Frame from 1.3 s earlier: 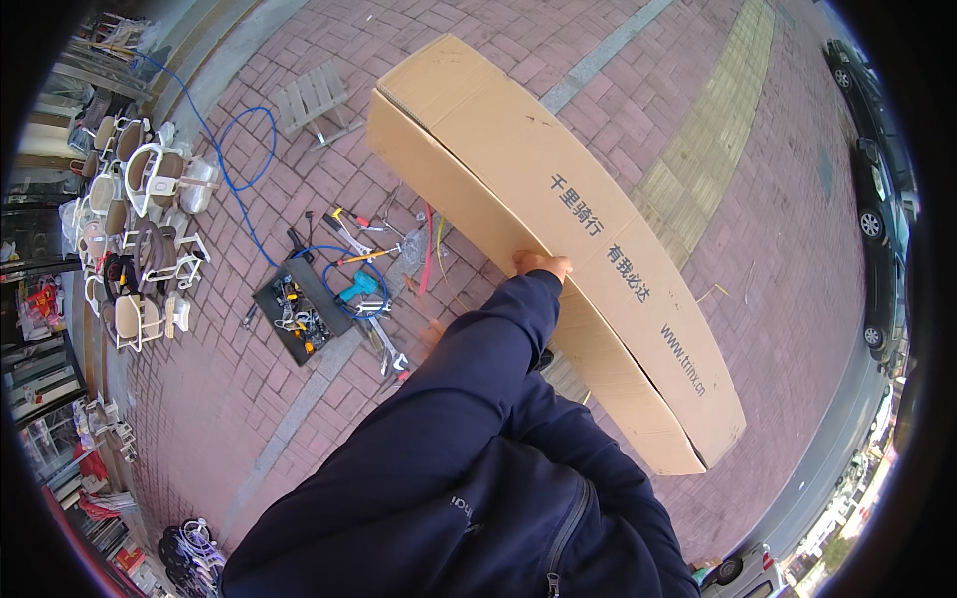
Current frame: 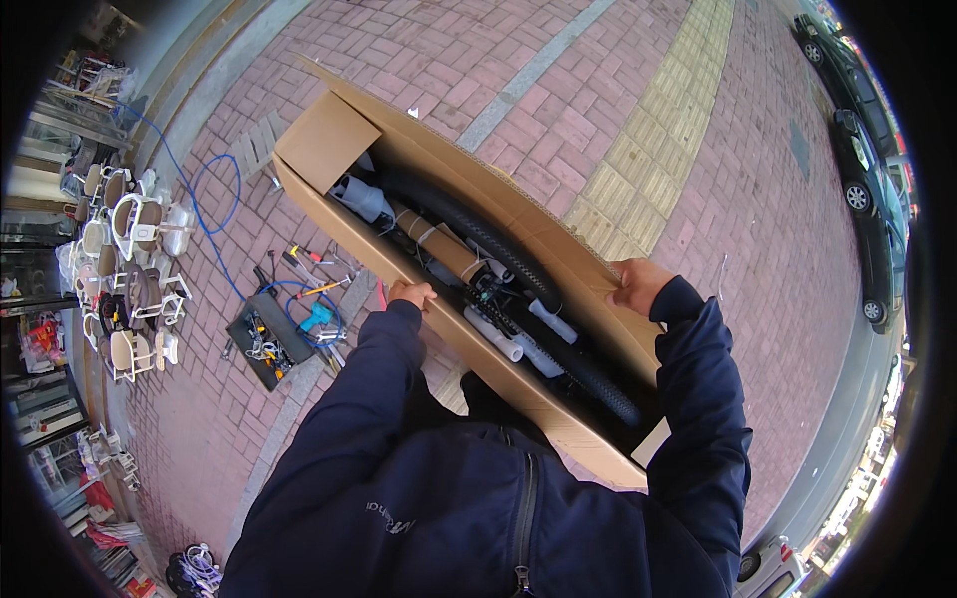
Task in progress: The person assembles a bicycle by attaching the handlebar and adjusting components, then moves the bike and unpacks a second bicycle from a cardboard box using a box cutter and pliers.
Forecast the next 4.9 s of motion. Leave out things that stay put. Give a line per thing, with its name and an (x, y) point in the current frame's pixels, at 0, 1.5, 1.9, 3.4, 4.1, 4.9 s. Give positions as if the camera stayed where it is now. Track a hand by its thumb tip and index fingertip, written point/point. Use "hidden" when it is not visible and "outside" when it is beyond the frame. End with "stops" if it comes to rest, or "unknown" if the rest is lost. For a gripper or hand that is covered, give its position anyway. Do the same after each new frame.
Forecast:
large cardboard bicycle box: (478, 277) (485, 266) (475, 253) (473, 236) (525, 301) (548, 322)
left hand: (428, 290)/(419, 282) (419, 300)/(414, 287) (429, 302)/(424, 289) (305, 135)/(294, 140) (419, 277)/(365, 270) (411, 271)/(375, 270)
right hand: (611, 299)/(614, 279) (624, 282)/(620, 271) (597, 254)/(610, 248) (477, 379)/(499, 364) (597, 426)/(598, 433) (657, 459)/(672, 467)

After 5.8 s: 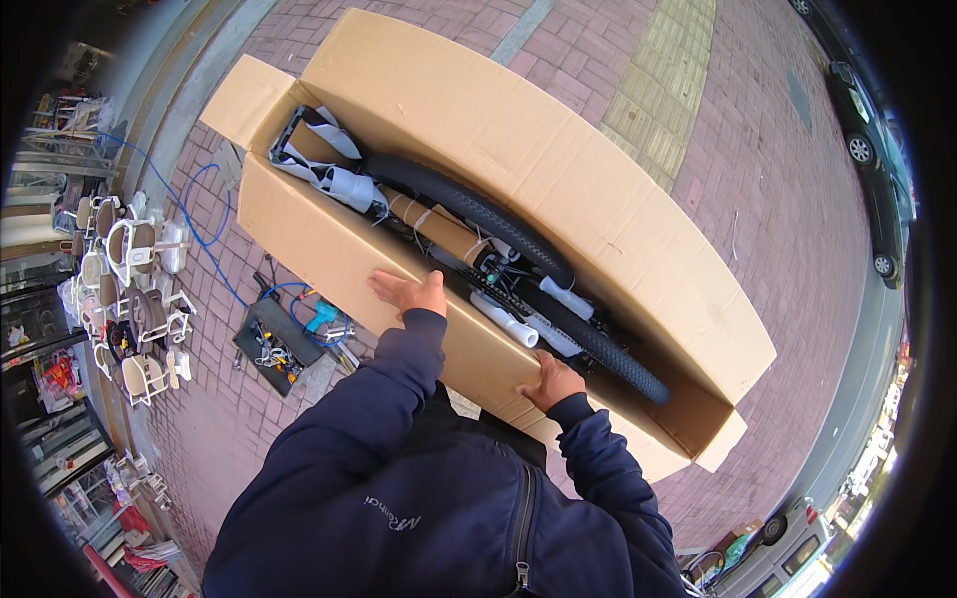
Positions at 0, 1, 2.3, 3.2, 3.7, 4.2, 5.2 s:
large cardboard bicycle box: (493, 247) (469, 223) (445, 184) (452, 189) (435, 191) (445, 176) (466, 182)
black bicycle in protective wrapping: (478, 254) (468, 249) (465, 242) (469, 247) (459, 244) (451, 231) (470, 236)
left hand: (430, 271)/(370, 275) (368, 235)/(367, 245) (367, 230)/(365, 237) (371, 258)/(350, 262) (396, 263)/(360, 267) (402, 244)/(373, 248) (411, 236)/(384, 236)
right hand: (519, 389)/(541, 357) (537, 306)/(547, 294) (509, 300)/(525, 288) (532, 324)/(554, 296) (514, 307)/(541, 292) (541, 343)/(550, 276) (550, 368)/(556, 297)

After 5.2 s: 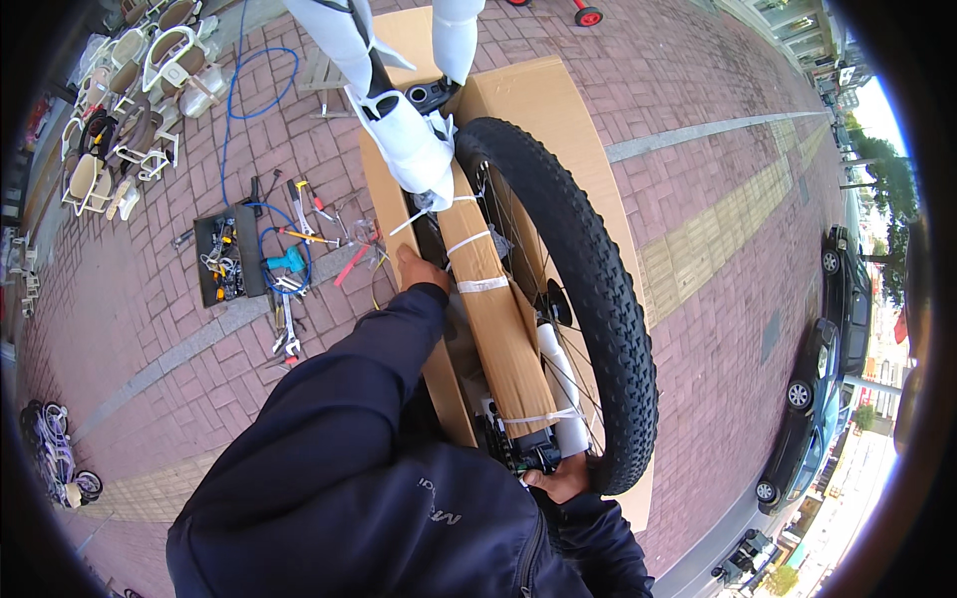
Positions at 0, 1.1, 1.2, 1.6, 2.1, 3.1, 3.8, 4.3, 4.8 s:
large cardboard bicycle box: (516, 262) (524, 266) (523, 265) (502, 255) (517, 255) (357, 437) stops
black bicycle in protective wrapping: (516, 329) (506, 312) (499, 312) (522, 368) (527, 442) (474, 596) (290, 493) (312, 438) (295, 453)
left hand: (434, 268)/(410, 250) (436, 287)/(406, 263) (434, 289)/(405, 265) (436, 299)/(408, 277) (465, 286)/(430, 270) (437, 517)/(535, 509) (232, 396)/(304, 397) (283, 401)/(315, 403) (266, 409)/(294, 412)
right hand: (525, 478)/(548, 419) (506, 427)/(530, 408) (502, 423)/(527, 415) (552, 510)/(565, 481) (494, 591)/(551, 587) outside outside/(361, 588) (344, 569)/(371, 538) (337, 564)/(362, 529)

